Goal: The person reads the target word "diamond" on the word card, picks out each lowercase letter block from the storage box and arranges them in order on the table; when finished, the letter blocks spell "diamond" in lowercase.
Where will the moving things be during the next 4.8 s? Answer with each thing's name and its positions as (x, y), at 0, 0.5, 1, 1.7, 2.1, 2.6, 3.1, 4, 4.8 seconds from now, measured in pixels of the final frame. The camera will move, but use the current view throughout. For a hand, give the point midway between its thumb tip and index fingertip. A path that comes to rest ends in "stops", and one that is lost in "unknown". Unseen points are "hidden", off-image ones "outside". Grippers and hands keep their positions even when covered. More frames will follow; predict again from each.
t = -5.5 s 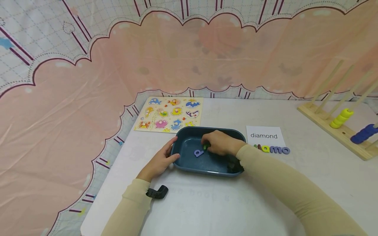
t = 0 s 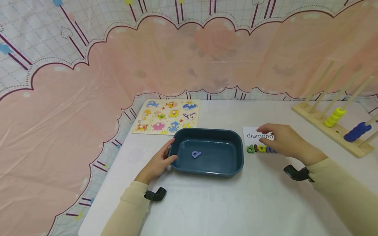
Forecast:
right hand: (255, 136) (228, 138) (208, 144) (195, 152) (189, 152) (189, 155) (189, 156) (190, 158) (193, 157)

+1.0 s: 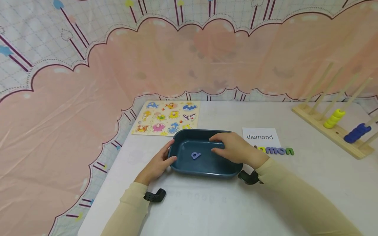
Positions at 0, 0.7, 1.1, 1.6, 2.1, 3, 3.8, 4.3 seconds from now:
right hand: (207, 145) (194, 153) (189, 154) (189, 156) stops

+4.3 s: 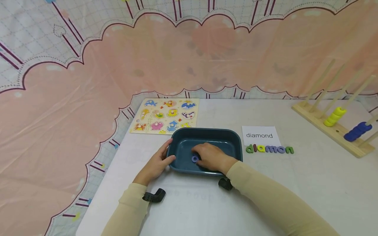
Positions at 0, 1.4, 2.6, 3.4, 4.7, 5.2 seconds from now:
purple letter d block: (195, 159) (199, 156) (258, 143) (289, 141) (300, 150) (299, 150)
right hand: (190, 157) (196, 156) (255, 142) (285, 142) (298, 149) (296, 150)

